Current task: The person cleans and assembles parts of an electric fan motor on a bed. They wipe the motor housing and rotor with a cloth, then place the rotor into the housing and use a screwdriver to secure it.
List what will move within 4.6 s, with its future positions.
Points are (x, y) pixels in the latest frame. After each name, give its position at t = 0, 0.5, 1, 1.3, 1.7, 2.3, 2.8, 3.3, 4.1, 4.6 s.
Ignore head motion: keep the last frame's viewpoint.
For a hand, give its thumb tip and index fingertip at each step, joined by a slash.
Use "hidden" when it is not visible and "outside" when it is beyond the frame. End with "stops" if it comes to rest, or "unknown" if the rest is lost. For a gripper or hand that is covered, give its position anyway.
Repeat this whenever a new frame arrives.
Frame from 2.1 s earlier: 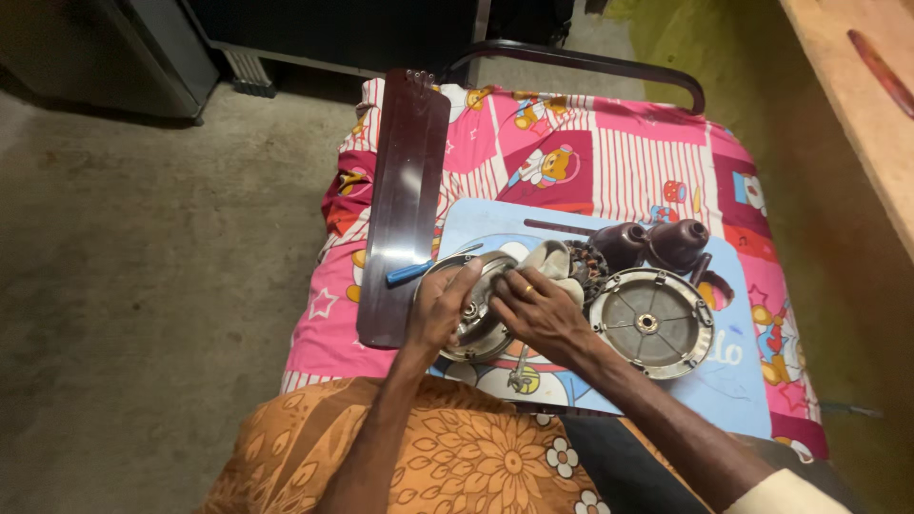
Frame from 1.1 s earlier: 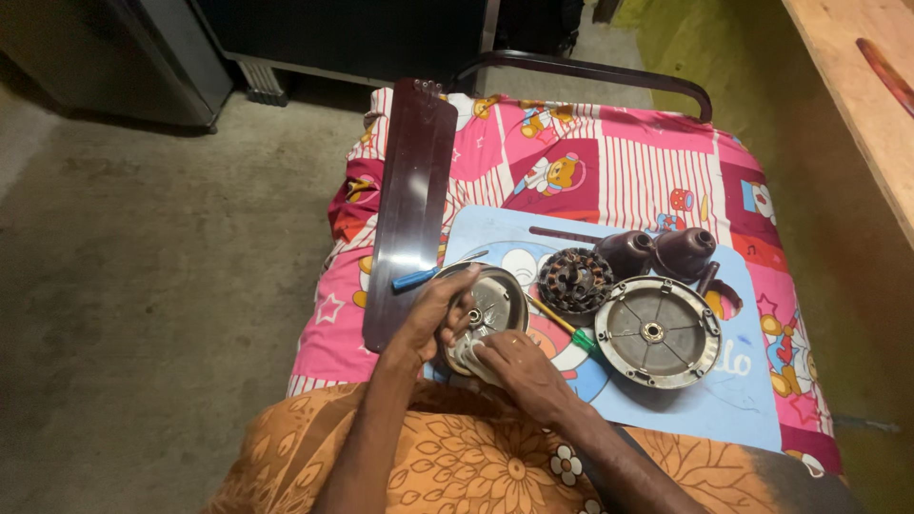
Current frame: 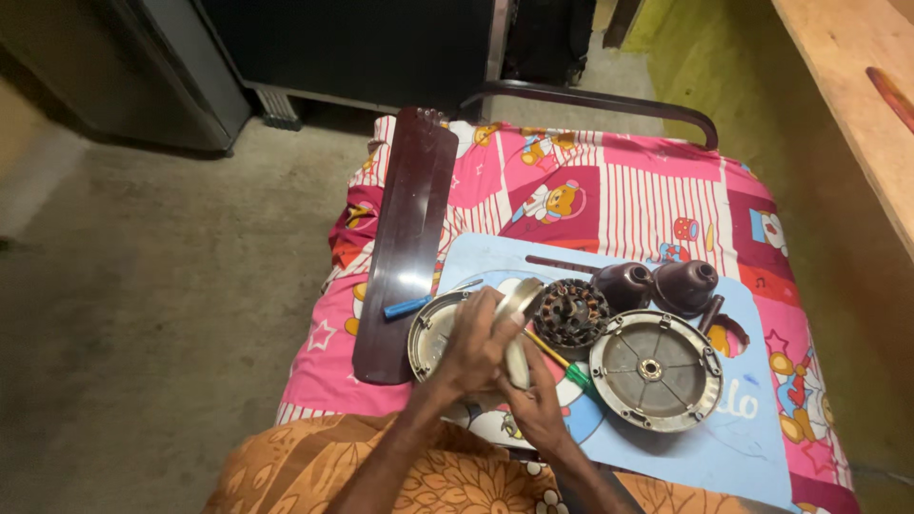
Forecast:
off-white cleaning cloth: (517, 364) (537, 346) (494, 385) (489, 392) (484, 380) (522, 355) (558, 334) (554, 313) (540, 329) (527, 347)
metal rotor ring: (503, 326) (505, 346) (496, 342) (497, 343) (496, 347) (496, 336) (502, 368) (500, 365) (504, 373) (487, 336)
left hand: (517, 317)/(504, 318) (520, 339)/(515, 337) (511, 334)/(501, 338) (507, 331)/(501, 334) (508, 328)/(507, 331) (493, 312)/(467, 288) (510, 342)/(491, 337) (492, 328)/(489, 341) (499, 328)/(486, 351) (431, 303)/(443, 333)
right hand: (493, 372)/(498, 335) (540, 356)/(536, 342) (479, 396)/(472, 361) (475, 416)/(475, 363) (488, 409)/(486, 359) (515, 366)/(506, 346) (554, 344)/(542, 331) (577, 325)/(548, 314) (559, 331)/(542, 315) (554, 353)/(543, 341)

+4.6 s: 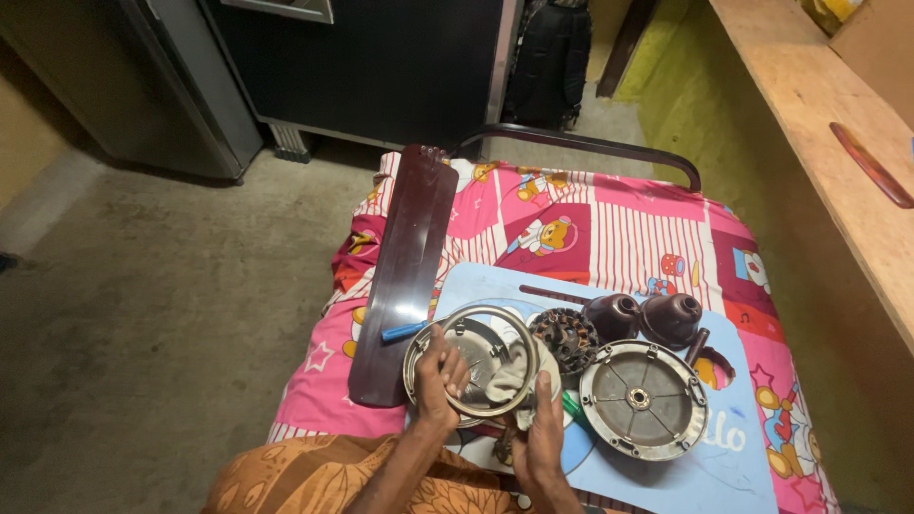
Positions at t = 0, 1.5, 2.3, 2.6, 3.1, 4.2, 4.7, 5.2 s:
off-white cleaning cloth: (523, 374) (522, 382) (544, 374) (518, 375) (559, 399) (568, 419) stops
metal rotor ring: (484, 361) (489, 369) (505, 386) (463, 354) (453, 354) (462, 362) stops
left hand: (431, 328)/(441, 357) (428, 352)/(453, 379) (466, 342)/(475, 360) (410, 329)/(428, 344) (411, 326)/(420, 350) (438, 333)/(429, 334) (426, 347)/(422, 350) (423, 340)/(420, 346)
right hand: (549, 380)/(539, 369) (531, 375)/(527, 358) (564, 364)/(543, 352) (517, 381)/(514, 358) (580, 373)/(565, 372) (492, 364)/(505, 351) stops

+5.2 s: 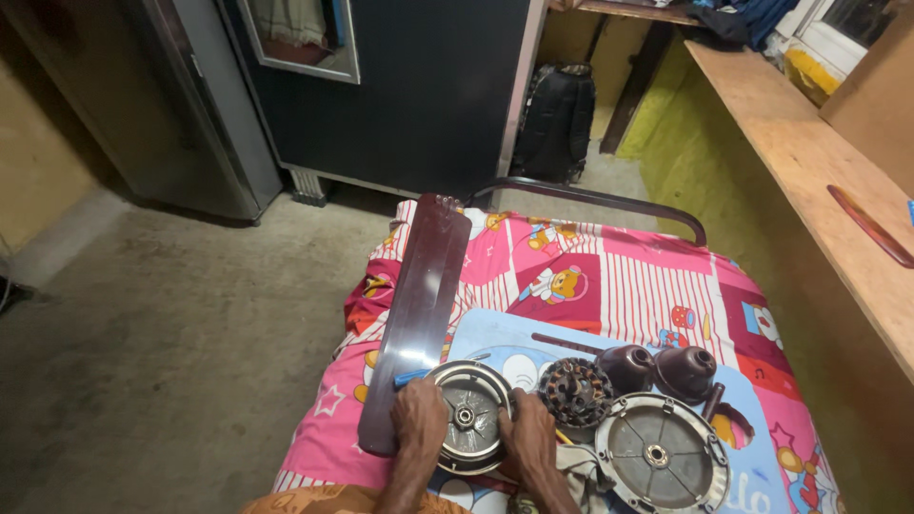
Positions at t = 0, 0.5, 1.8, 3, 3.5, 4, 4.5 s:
left hand: (437, 386)/(433, 392) (434, 388)/(432, 389) (434, 386)/(430, 383) (440, 382)/(436, 371) stops
right hand: (504, 412)/(512, 399) (504, 411)/(511, 396) (503, 408)/(513, 397) (464, 467)/(455, 444) (466, 466)/(463, 436) (466, 472)/(466, 440) (468, 472)/(466, 448)

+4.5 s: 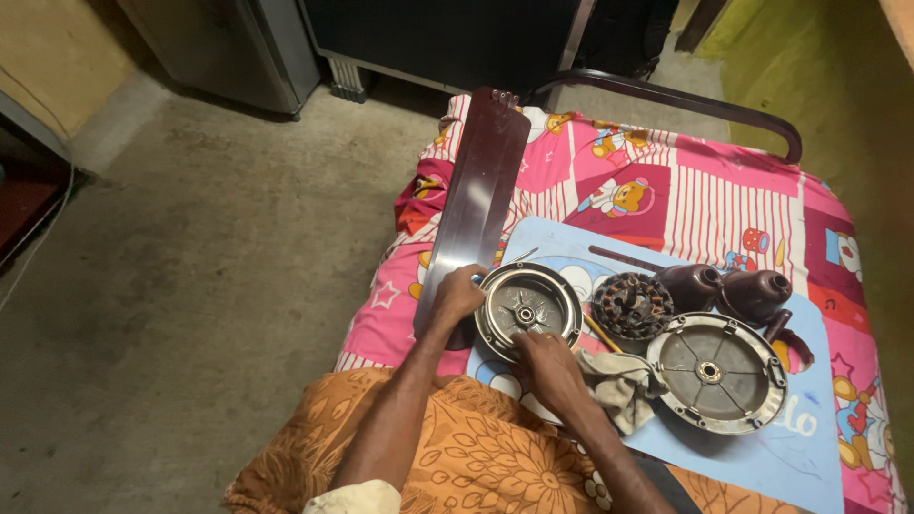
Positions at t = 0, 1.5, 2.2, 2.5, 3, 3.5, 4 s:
metal rotor ring: (528, 307) (538, 282) (530, 305) stops
left hand: (480, 286)/(487, 273) (489, 262)/(494, 255) (491, 289)/(483, 285) (492, 290)/(487, 288) (493, 290)/(490, 288) (484, 273)/(484, 272) (491, 284)/(481, 293)
right hand: (515, 364)/(514, 343) (589, 271)/(577, 277) (565, 303)/(570, 295) (569, 300)/(576, 290) (563, 312)/(567, 298) (566, 314)/(569, 295) (505, 340)/(538, 270)

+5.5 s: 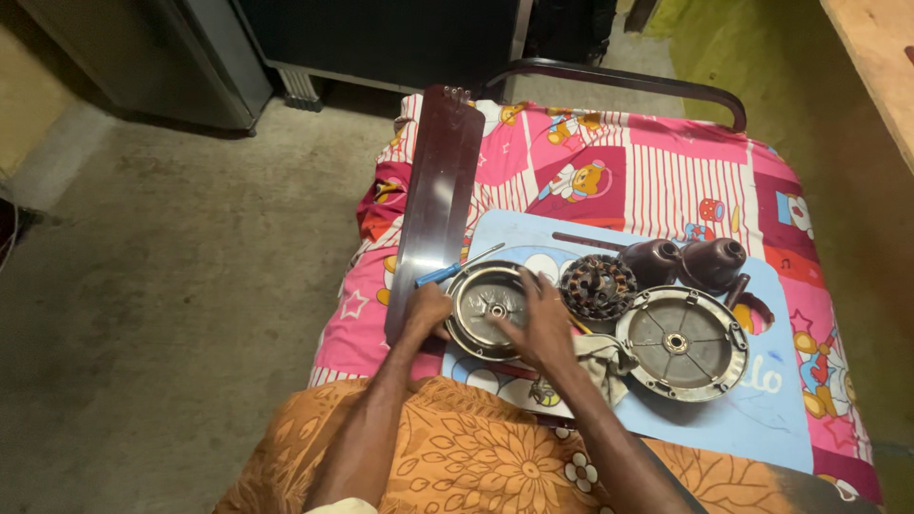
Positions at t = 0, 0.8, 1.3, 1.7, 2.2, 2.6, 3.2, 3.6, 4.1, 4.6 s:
off-white cleaning cloth: (606, 367) (593, 375) (584, 373) (595, 374) (585, 379) (600, 373) (580, 379) (601, 441) (622, 452) (622, 452)
metal rotor ring: (494, 306) (514, 306) stops
deep round motor housing: (496, 311) (514, 312) stops
round ribbed motor cover: (680, 344) (680, 344) (680, 344) (680, 344) (680, 344) (680, 344) (680, 344) (677, 356) (665, 333) (633, 329)
left hand: (447, 297)/(444, 310) (465, 298)/(461, 310) (468, 259)/(468, 260) (424, 258)/(442, 272) (456, 262)/(464, 266) (419, 265)/(470, 270) (576, 403)/(608, 336) (684, 498)/(676, 414) (648, 344)/(636, 316) (637, 326)/(649, 272)
right hand: (487, 320)/(526, 267) (586, 361)/(591, 338) (588, 349)/(602, 331) (457, 343)/(450, 331) (567, 335)/(571, 324) (615, 365)/(620, 343) (597, 369)/(588, 353) (729, 362)/(761, 367) (659, 337)/(688, 336) (691, 340)/(701, 319)

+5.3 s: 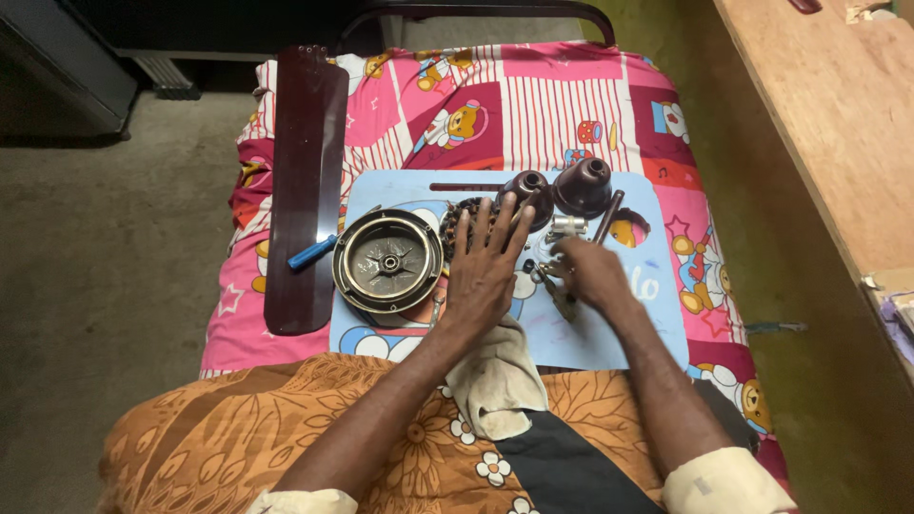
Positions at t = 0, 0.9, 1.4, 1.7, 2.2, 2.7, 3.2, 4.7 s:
round ribbed motor cover: (488, 260) (500, 281) (480, 296) (397, 220) (455, 194) (552, 191) (647, 275) (564, 270)
small dark metal bearing: (528, 266) (528, 266) (528, 266) (520, 261) hidden hidden hidden (365, 272)
left hand: (510, 272)/(529, 206) (492, 326)/(486, 297) (435, 333)/(451, 311) (398, 258)/(387, 246) (452, 231)/(469, 215) (526, 234)/(546, 211) (638, 301)/(655, 306) (375, 283)/(372, 259)
right hand: (554, 266)/(552, 251) (566, 268)/(561, 263) (548, 268)/(551, 261) (524, 270)/(523, 260) (523, 271)/(524, 267) (498, 281)/(499, 277) (469, 318)/(465, 299) (396, 267)/(399, 267)

